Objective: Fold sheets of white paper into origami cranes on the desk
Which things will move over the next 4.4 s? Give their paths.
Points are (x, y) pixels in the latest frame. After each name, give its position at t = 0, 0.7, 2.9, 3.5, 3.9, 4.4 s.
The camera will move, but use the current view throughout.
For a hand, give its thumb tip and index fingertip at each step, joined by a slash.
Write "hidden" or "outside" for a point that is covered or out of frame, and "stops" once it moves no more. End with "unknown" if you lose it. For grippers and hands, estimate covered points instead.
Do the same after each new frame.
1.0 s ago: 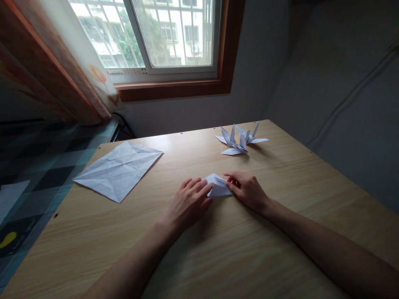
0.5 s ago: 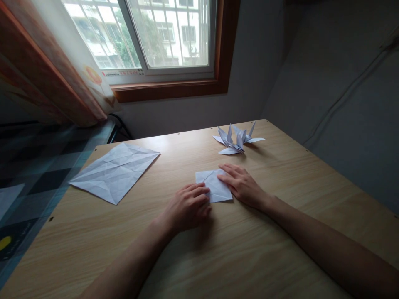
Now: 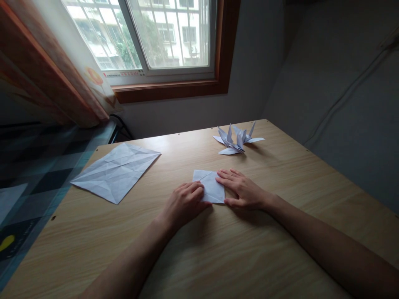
left hand: (212, 203)/(200, 201) (212, 202)/(201, 201) (208, 201)/(210, 207) (200, 194)/(200, 193) (201, 188)/(199, 193) (200, 182)/(199, 169)
right hand: (224, 203)/(215, 181) (221, 199)/(220, 199) (207, 206)/(205, 197) (212, 209)/(208, 197) (216, 194)/(219, 198) (215, 195)/(210, 197)

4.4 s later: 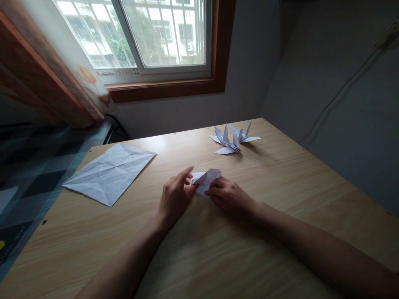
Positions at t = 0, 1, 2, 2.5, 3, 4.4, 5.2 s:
partly folded white origami paper: (205, 182) (206, 192) (208, 177) (209, 181) (212, 179) (207, 188) (207, 189)
left hand: (195, 183)/(195, 170) (194, 179)/(191, 190) (204, 199)/(203, 204) (204, 200)/(201, 204) unknown
right hand: (211, 196)/(206, 197) (222, 181)/(211, 186) (213, 189)/(215, 188) (224, 177)/(219, 182) (225, 171)/(218, 175) (213, 177)/(208, 180) (213, 206)/(209, 183)

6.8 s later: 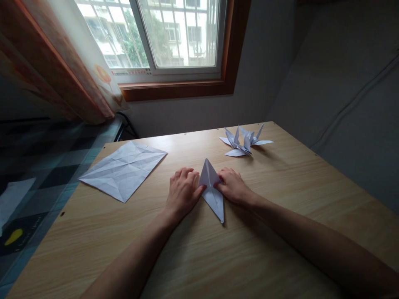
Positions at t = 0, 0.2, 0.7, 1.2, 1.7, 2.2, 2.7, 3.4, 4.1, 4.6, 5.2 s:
left hand: (203, 185)/(200, 176) (203, 182)/(202, 175) (200, 184)/(204, 185) (208, 192)/(207, 194) (205, 190)/(203, 178) (204, 188)/(204, 184) (211, 197)/(206, 194) (216, 206)/(218, 195) (215, 197)/(211, 198) (211, 195)/(214, 196) (215, 198)/(211, 201)
right hand: (215, 184)/(216, 185) (214, 183)/(214, 184) (223, 188)/(220, 197) (223, 187)/(223, 187) (223, 185)/(218, 178) (224, 185)/(219, 184) (223, 195)/(220, 196) (222, 193)/(218, 193) (221, 198)/(222, 199) (220, 195)/(216, 193) (220, 191)/(221, 192)

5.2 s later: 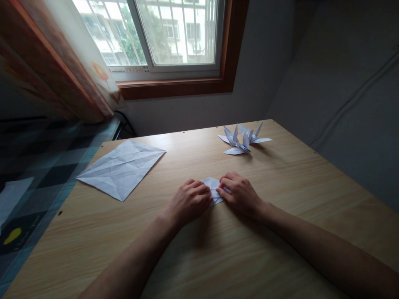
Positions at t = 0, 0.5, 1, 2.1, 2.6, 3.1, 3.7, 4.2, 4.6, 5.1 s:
partly folded white origami paper: (214, 190) (216, 193) (212, 190) (214, 189) (210, 179) (214, 188) (215, 188) (216, 183) (220, 180) (221, 185)
left hand: (213, 196)/(210, 200) (212, 196)/(211, 198) (210, 194)/(209, 196) (210, 192)/(207, 196) (211, 194)/(208, 199) (210, 197)/(213, 196) (210, 196)/(212, 196) (213, 193)/(213, 189) (211, 190)/(209, 173) (221, 211)/(219, 194)
right hand: (219, 189)/(220, 190) (214, 181)/(209, 180) (213, 187)/(212, 190) (218, 186)/(215, 182) (219, 178)/(217, 181) (216, 197)/(220, 203) (219, 199)/(216, 201) (223, 197)/(215, 199) (230, 177)/(227, 177) (223, 176)/(224, 177)

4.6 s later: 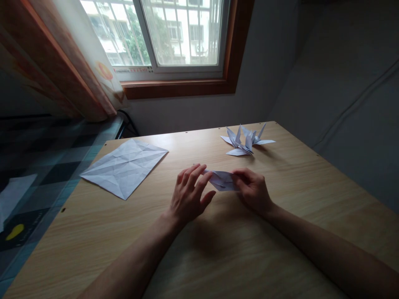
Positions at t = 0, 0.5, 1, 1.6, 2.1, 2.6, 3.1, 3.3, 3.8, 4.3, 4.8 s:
partly folded white origami paper: (223, 180) (224, 185) (224, 198) (221, 184) (218, 182) (217, 181) (228, 179) (215, 177) stops
left hand: (213, 190)/(212, 174) (223, 212)/(221, 195) (218, 198)/(217, 183) (216, 194)/(204, 179) (216, 190)/(213, 183) (213, 184)/(204, 174) (211, 186)/(212, 187) (208, 187)/(210, 188) (210, 190)/(209, 193) (207, 185)/(208, 184) (211, 191)/(211, 189)
right hand: (232, 178)/(229, 178) (226, 177)/(226, 178) (219, 190)/(215, 189) (224, 180)/(228, 176) (218, 186)/(221, 179) (219, 188)/(218, 179) (221, 185)/(222, 179) (235, 174)/(237, 164) (219, 197)/(211, 192) (220, 182)/(217, 184) (218, 184)/(217, 188)

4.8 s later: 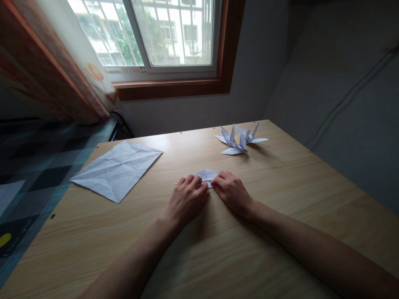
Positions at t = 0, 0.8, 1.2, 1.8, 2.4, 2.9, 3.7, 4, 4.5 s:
right hand: (213, 184)/(212, 188) (214, 185)/(213, 187) (214, 186)/(212, 187) (214, 187)/(212, 188) (214, 187)/(212, 188) (217, 184)/(213, 182) (212, 178)/(208, 181) (214, 180)/(210, 183) (209, 180)/(206, 180)

